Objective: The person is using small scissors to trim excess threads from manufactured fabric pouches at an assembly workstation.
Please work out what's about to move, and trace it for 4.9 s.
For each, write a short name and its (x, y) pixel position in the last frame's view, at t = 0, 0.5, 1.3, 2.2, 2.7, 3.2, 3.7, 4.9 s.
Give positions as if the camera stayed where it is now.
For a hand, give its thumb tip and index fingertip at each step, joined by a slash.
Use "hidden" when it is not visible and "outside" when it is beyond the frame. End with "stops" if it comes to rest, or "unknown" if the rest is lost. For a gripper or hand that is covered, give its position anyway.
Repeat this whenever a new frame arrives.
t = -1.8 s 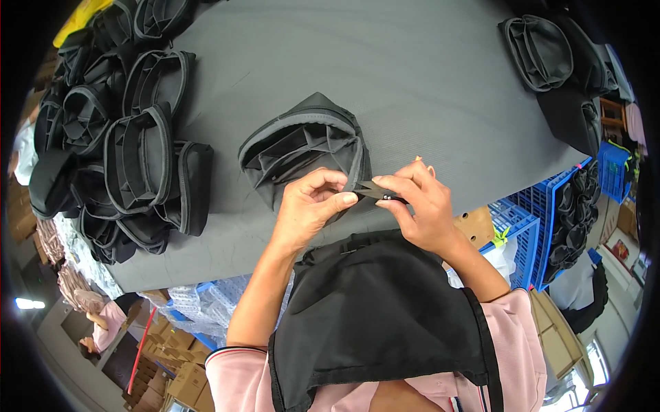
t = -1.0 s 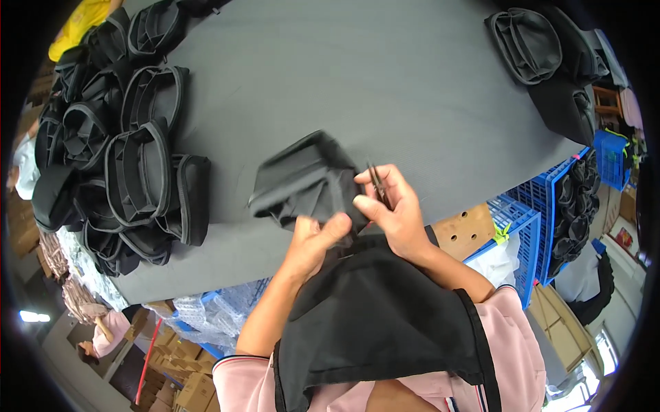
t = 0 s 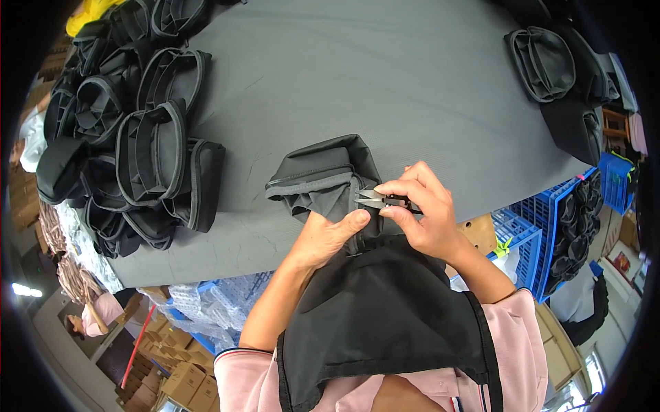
small thread scissors with orange cord: (387, 201) (387, 198) (367, 182) (383, 201) (376, 195) (388, 194) (375, 188) (383, 200)
black fabric pouch with gray trim: (324, 186) (323, 188) (305, 191) (322, 215) stops
left hand: (367, 210)/(366, 192) (371, 213)/(368, 191) (337, 185)/(326, 184) (343, 180)/(333, 188) (345, 181)/(337, 187) (342, 178)/(335, 187) (361, 211)/(339, 204) (356, 192)/(345, 200)
right hand: (383, 207)/(386, 188) (390, 203)/(389, 188) (357, 181)/(365, 179) (376, 207)/(381, 193) (374, 202)/(375, 188) (379, 204)/(383, 190) (364, 196)/(367, 190) (391, 209)/(386, 193)

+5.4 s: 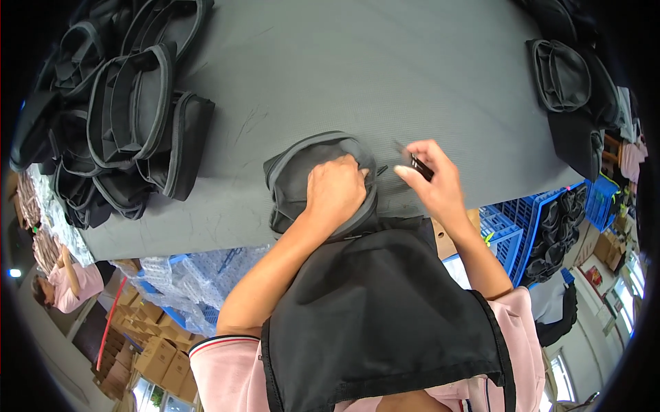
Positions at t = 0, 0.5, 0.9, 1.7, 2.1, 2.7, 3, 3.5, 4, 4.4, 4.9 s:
small thread scissors with orange cord: (415, 162) (379, 144) (418, 140) (412, 183) (412, 186) (423, 187) (419, 202) (418, 206) (465, 186) (467, 218) (438, 170)
black fabric pouch with gray trim: (322, 185) (330, 181) (337, 181) (358, 200) (361, 201) (361, 204) (362, 200) (366, 200) (373, 202) (432, 166) (275, 195)
left hand: (361, 170)/(348, 174) (380, 193)/(359, 181) (383, 181)/(368, 166) (386, 204)/(383, 178) (388, 206)/(385, 175) (384, 185)/(378, 178) (375, 170)/(371, 174) (374, 164)/(376, 172) (368, 149)/(359, 180) (381, 162)/(378, 176) (233, 127)/(259, 145)
right hand: (394, 170)/(405, 157) (364, 158)/(375, 146) (401, 146)/(411, 131) (411, 190)/(414, 176) (407, 190)/(413, 176) (412, 191)/(415, 179) (412, 209)/(418, 194) (410, 210)/(418, 195) (441, 184)/(441, 190) (453, 191)/(453, 182) (418, 163)/(415, 167)

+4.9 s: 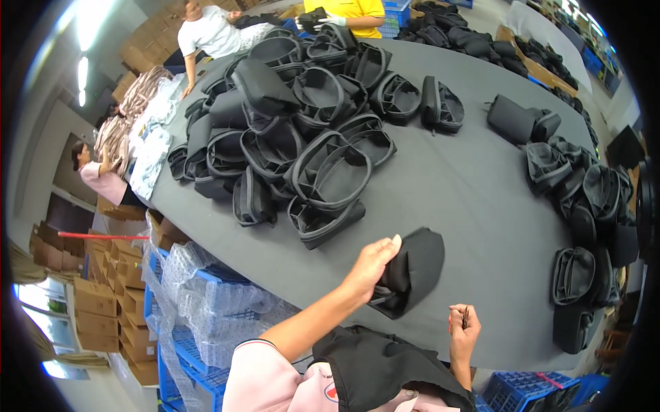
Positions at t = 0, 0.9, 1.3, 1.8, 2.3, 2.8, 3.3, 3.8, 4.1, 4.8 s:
small thread scissors with orange cord: (465, 317) (460, 314) (549, 314) (585, 341) (538, 349) (503, 312) (462, 262) (443, 291) (436, 303) (442, 300)
black fabric pouch with gray trim: (408, 273) (259, 236) (264, 220) (281, 226) stops
black fabric pouch with gray trim: (573, 328) (573, 328) (573, 328) (574, 331) (543, 316) (475, 278) (427, 265) (389, 264) stops
left hand: (397, 237)/(399, 253) (284, 260)/(280, 256) (268, 243)/(265, 241) (260, 252)/(259, 251) (236, 243)/(235, 239) (448, 285)/(452, 275) (442, 239)/(437, 250) (413, 300)/(411, 278) (424, 292)/(411, 283) (421, 290)/(407, 286)
right hand: (456, 310)/(453, 312) (455, 304)/(451, 308) (549, 302)/(545, 302) (590, 335)/(587, 341) (545, 337)/(543, 336) (500, 306)/(500, 303) (457, 259)/(451, 263) (429, 287)/(427, 289) (425, 300)/(424, 299) (432, 296)/(436, 291)

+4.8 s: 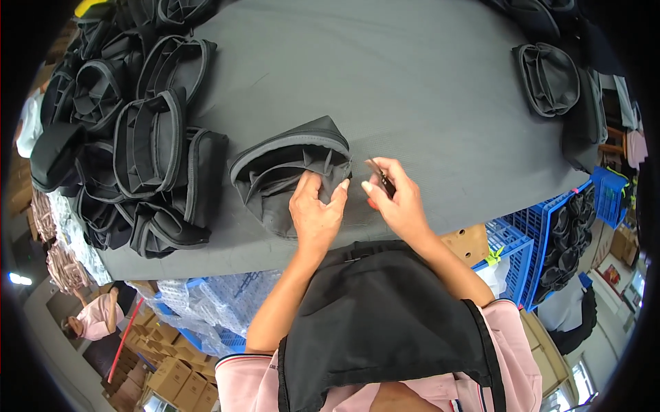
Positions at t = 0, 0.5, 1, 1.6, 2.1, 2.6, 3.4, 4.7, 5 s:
small thread scissors with orange cord: (384, 180) (380, 180) (371, 180) (382, 180) (362, 198) (381, 191) (366, 170) (388, 187) (385, 184)
black fabric pouch with gray trim: (291, 176) (295, 180) (297, 180) (297, 172) (298, 170) (301, 170) (297, 179) (312, 177) (313, 177)
left hand: (346, 184)/(325, 190) (349, 189)/(330, 191) (350, 191)/(332, 194) (338, 172)/(329, 185) (338, 169)/(329, 185) (333, 176)/(325, 187) (341, 211)/(341, 202) (339, 213)/(330, 207) (340, 217)/(329, 211)
right hand: (366, 182)/(368, 171) (373, 184)/(372, 171) (379, 185)/(376, 173) (376, 186)/(376, 175) (363, 203)/(364, 190) (370, 198)/(371, 185) (354, 185)/(357, 167) (385, 196)/(385, 181) (378, 192)/(382, 176)

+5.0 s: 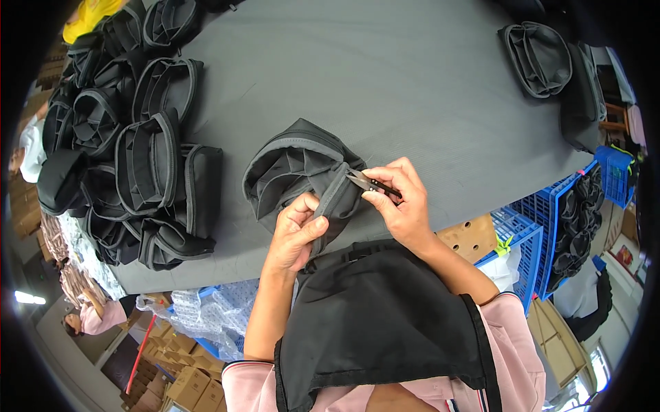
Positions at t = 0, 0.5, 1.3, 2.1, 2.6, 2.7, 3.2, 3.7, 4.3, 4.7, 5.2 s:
small thread scissors with orange cord: (372, 183) (375, 184) (358, 139) (368, 154) (395, 186) (391, 182) (376, 172) (382, 169) (367, 146) (373, 120) (381, 149)
black fabric pouch with gray trim: (304, 182) (307, 182) (307, 180) (311, 184) (310, 176) (313, 175) (312, 176) (310, 173) (303, 171) (304, 157) (311, 163)
left hand: (328, 220)/(319, 215) (320, 218)/(315, 213) (335, 203)/(323, 168) (353, 165)/(340, 163) (351, 149)/(341, 152) (353, 149)/(342, 149) (355, 149)/(344, 152) (357, 141)/(347, 146) (360, 170)/(333, 173) (342, 158)/(332, 154) (350, 148)/(337, 155)
right hand: (366, 192)/(368, 176) (371, 193)/(371, 174) (346, 143)/(337, 136) (359, 163)/(358, 166) (382, 187)/(386, 170) (380, 185)/(382, 171) (379, 178)/(378, 162) (370, 173)/(376, 160) (355, 154)/(362, 156) (355, 133)/(359, 136) (361, 159)/(365, 158)

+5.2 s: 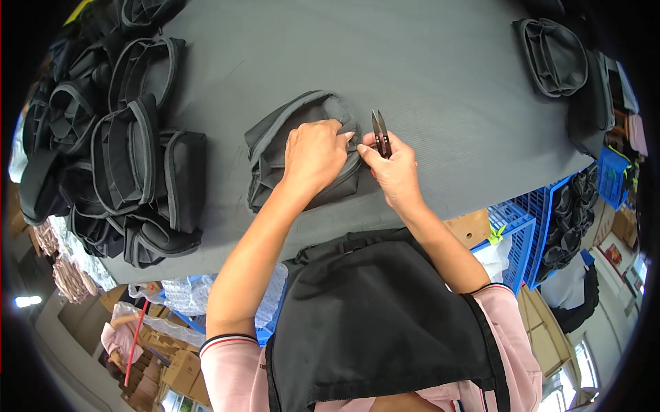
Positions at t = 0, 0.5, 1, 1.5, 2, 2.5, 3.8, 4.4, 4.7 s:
small thread scissors with orange cord: (382, 137) (384, 134) (376, 145) (364, 106) (354, 132) (408, 146) (381, 184) (378, 210) (369, 211)
black fabric pouch with gray trim: (303, 150) (305, 152) (305, 151) (309, 162) (311, 169) (309, 177) (322, 205) (314, 207) (318, 212)
left hand: (347, 136)/(332, 142) (347, 130)/(336, 127) (351, 129)/(335, 134) (355, 154)/(340, 153) (363, 160)/(347, 155) (360, 170)/(336, 158) (354, 199)/(349, 176) (330, 185)/(332, 170) (327, 186)/(332, 173)
right hand: (359, 148)/(364, 146) (366, 149)/(365, 143) (380, 155)/(382, 132) (344, 127)/(360, 117) (367, 132)/(365, 125) (395, 150)/(404, 131) (377, 186)/(379, 175) (376, 216)/(377, 201) (371, 212)/(371, 201)

